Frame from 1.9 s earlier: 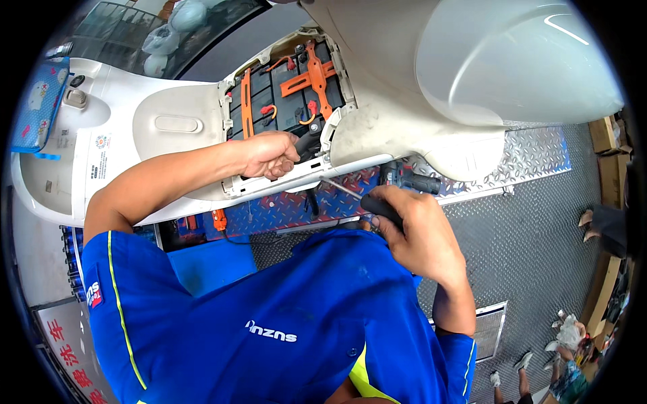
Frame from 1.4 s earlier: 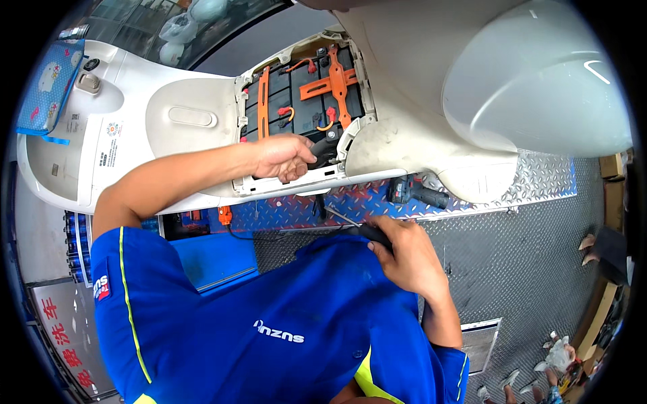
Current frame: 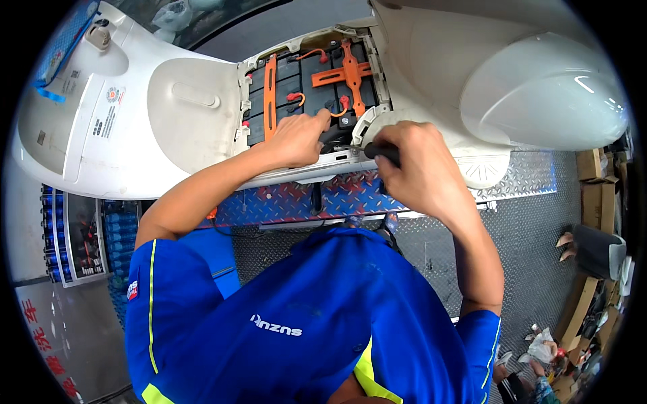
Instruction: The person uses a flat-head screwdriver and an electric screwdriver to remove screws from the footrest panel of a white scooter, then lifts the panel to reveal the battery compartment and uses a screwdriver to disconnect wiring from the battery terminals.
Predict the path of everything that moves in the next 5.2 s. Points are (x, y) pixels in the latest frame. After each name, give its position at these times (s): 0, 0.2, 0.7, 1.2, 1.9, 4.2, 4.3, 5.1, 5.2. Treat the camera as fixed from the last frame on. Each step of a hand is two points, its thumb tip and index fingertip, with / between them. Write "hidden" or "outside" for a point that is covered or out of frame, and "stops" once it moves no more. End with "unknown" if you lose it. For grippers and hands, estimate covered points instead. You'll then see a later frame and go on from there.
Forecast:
screwdriver with black and yellow handle: (372, 150) (356, 142) (355, 148) (352, 146) (348, 150) (352, 151) (352, 151) (354, 145) (354, 142)
right hand: (390, 158)/(388, 153) (368, 149)/(370, 145) (367, 154)/(366, 147) (363, 150)/(360, 142) (361, 156)/(361, 153) (367, 163)/(365, 156) (368, 162)/(365, 156) (377, 161)/(367, 146) (379, 158)/(373, 145)

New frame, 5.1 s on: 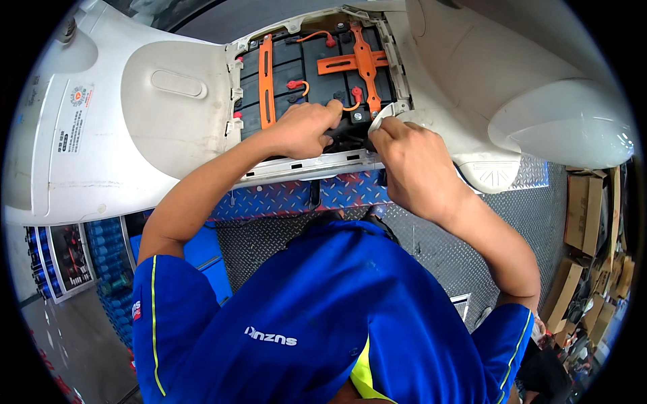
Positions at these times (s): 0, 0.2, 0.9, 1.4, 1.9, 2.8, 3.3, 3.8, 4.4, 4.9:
screwdriver with black and yellow handle: (370, 144) (369, 140) (376, 131) (252, 97) (251, 119) (261, 144) (263, 143) (266, 145) stops
left hand: (326, 141)/(328, 123) (325, 140)/(327, 122) (319, 129)/(325, 115) (272, 125)/(251, 87) (259, 122)/(232, 94) (257, 157)/(233, 146) (255, 155)/(248, 142) (260, 157)/(253, 146) (261, 165)/(254, 150) (260, 163)/(254, 149)
right hand: (394, 164)/(386, 147) (395, 159)/(390, 145) (401, 138)/(397, 128) (274, 110)/(268, 93) (264, 100)/(265, 82) (411, 123)/(414, 120) stops

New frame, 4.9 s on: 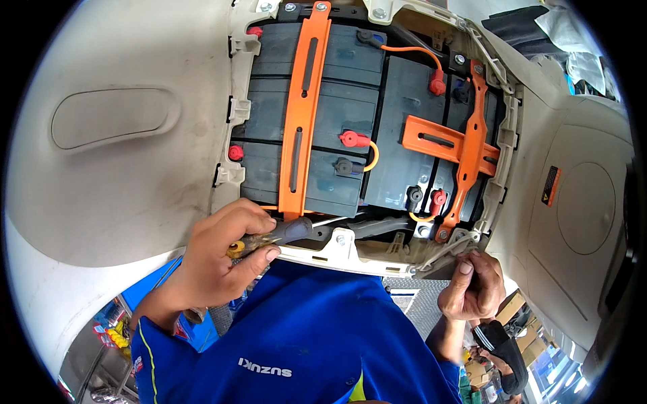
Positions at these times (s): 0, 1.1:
screwdriver with black and yellow handle: (288, 231) (317, 225)
left hand: (273, 251)/(266, 231) (311, 227)/(297, 222)

